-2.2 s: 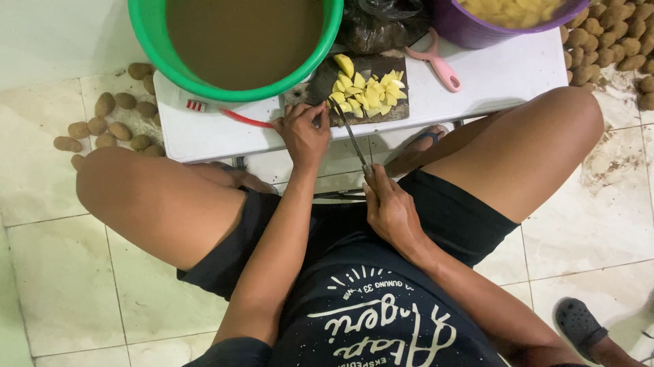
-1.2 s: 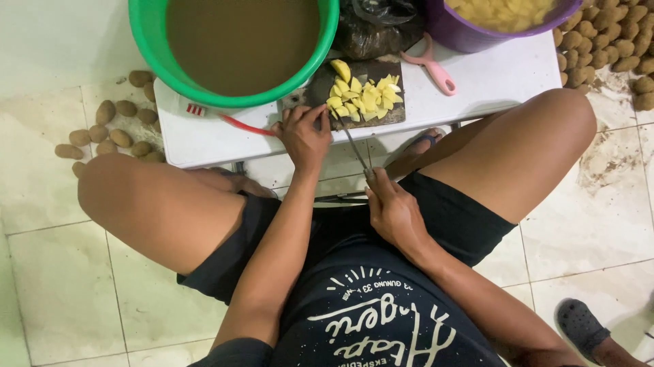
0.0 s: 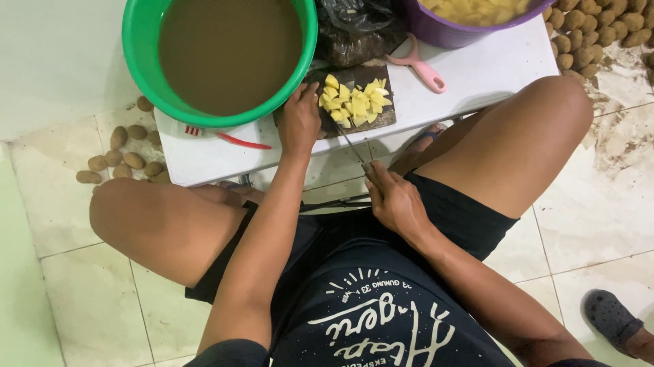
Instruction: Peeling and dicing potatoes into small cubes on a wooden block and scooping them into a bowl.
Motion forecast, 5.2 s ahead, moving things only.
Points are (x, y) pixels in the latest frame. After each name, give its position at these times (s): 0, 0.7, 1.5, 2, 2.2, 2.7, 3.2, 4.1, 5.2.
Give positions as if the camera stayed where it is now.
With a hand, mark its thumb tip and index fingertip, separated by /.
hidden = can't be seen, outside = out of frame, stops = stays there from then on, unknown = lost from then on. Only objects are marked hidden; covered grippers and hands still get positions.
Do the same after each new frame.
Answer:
kitchen knife: (354, 148) (346, 147) (336, 141) (333, 143) (328, 134) (335, 141) (329, 137) (332, 143) (328, 138)
peeled potato wedge: (312, 95) (309, 98) (311, 108) (310, 105) stops
left hand: (314, 99)/(316, 84) (312, 106)/(310, 95) (309, 114)/(309, 108) stops
right hand: (369, 183)/(371, 159) (362, 183)/(367, 158) (349, 178)/(355, 152) (342, 179)/(347, 152) (337, 165)/(341, 141) (346, 179)/(352, 153) (338, 170)/(343, 145) (342, 178)/(347, 155) (338, 171)/(340, 146)

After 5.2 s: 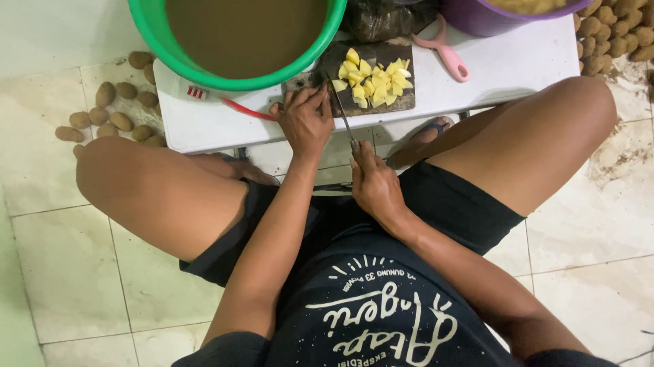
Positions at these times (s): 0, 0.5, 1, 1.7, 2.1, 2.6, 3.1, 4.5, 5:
kitchen knife: (347, 125) (360, 139) (347, 127) (351, 134) (349, 134) (353, 138) (348, 131) (348, 130) (353, 139)
right hand: (353, 161)/(358, 136) (365, 179)/(375, 154) (352, 162)/(362, 135) (358, 174)/(367, 147) (357, 171)/(363, 146) (360, 177)/(369, 149) (355, 167)/(360, 143) (355, 165)/(362, 139) (361, 178)/(367, 150)

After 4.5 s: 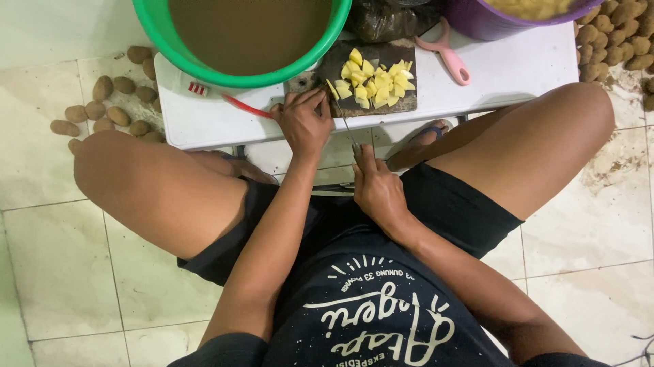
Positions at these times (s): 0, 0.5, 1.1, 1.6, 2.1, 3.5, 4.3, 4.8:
kitchen knife: (348, 131) (354, 140) (347, 130) (354, 140) (345, 130) (363, 132) (401, 143) (378, 149)
peeled potato chunk: (356, 57) (356, 57) (356, 57) (356, 57) (356, 57) (356, 57) (355, 65) (334, 71)
left hand: (324, 95)/(326, 92) (325, 97)/(327, 92) (322, 97)/(324, 92) (322, 98)/(324, 95) (321, 99)/(323, 95) (327, 100)/(330, 97) (358, 76)/(364, 68) (336, 78)/(324, 68)
right hand: (355, 166)/(363, 140) (362, 179)/(367, 151) (355, 165)/(361, 140) (363, 179)/(370, 153) (355, 165)/(361, 140) (373, 173)/(379, 147) (424, 188)/(424, 162) (398, 191)/(399, 165)

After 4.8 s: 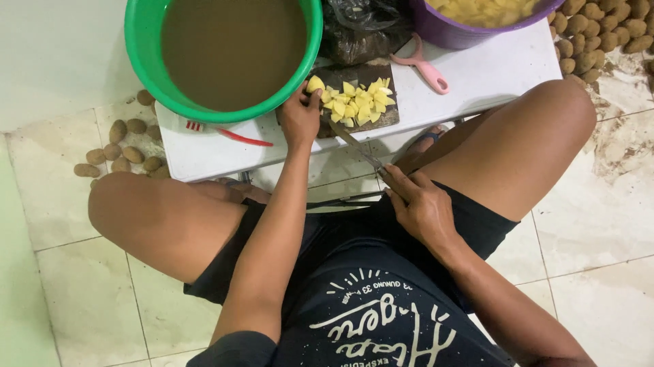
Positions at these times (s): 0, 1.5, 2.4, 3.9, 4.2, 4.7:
kitchen knife: (364, 153) (340, 139) (341, 142) (335, 139) (340, 149) (339, 146)
peeled potato chunk: (316, 85) (317, 109) stops
left hand: (319, 91)/(307, 83) (312, 108)/(315, 102) stops
right hand: (387, 192)/(386, 166) (352, 176)/(357, 149) (352, 179)/(359, 153) (346, 174)/(352, 149) (350, 183)/(352, 156) (351, 181)/(355, 156)

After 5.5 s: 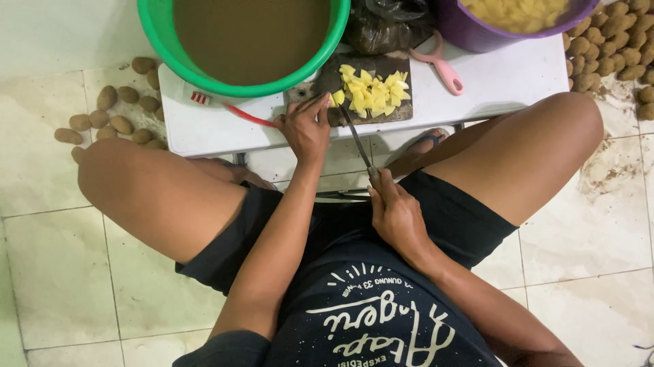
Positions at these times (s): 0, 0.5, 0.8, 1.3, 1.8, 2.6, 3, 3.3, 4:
kitchen knife: (361, 148) (351, 136) (354, 143) (355, 144) (351, 140) (355, 141) (353, 139) (357, 147) (354, 145)
right hand: (368, 189)/(374, 164) (359, 174)/(361, 152) (363, 184)/(369, 159) (363, 182)/(368, 157) (357, 175)/(368, 150) (364, 180)/(370, 156) (363, 175)/(365, 149) (367, 187)/(375, 162) (363, 183)/(367, 159)

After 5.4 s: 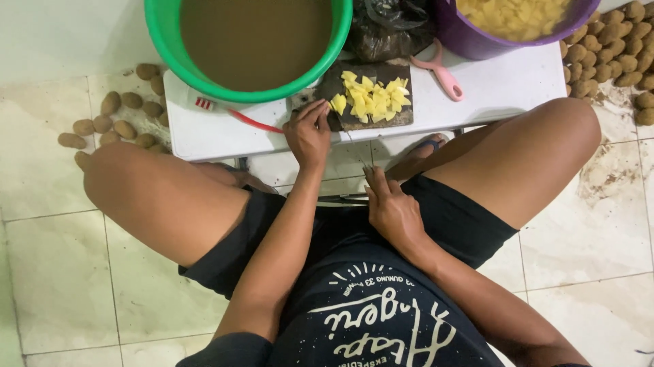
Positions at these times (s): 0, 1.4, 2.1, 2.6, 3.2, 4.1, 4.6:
kitchen knife: (357, 149) (362, 153) (355, 150) (388, 148) (429, 139) (502, 83) (528, 42)
dark wooden cutting board: (358, 96) (358, 96) (358, 96) (360, 102) (364, 117) (440, 25) (462, 23)
pile of cut potato pieces: (374, 98) (374, 98) (374, 98) (374, 98) (378, 119) (485, 20) (501, 18)
left hand: (324, 111)/(328, 104) (328, 112)/(330, 106) (325, 112)/(329, 106) (321, 122)/(318, 87) (333, 154)/(319, 128) (404, 67)/(378, 50) (432, 43)/(414, 26)
right hand: (368, 191)/(375, 167) (373, 189)/(377, 165) (365, 189)/(372, 165) (396, 186)/(407, 160) (437, 183)/(448, 158) (520, 135)/(532, 108) (529, 92)/(550, 60)

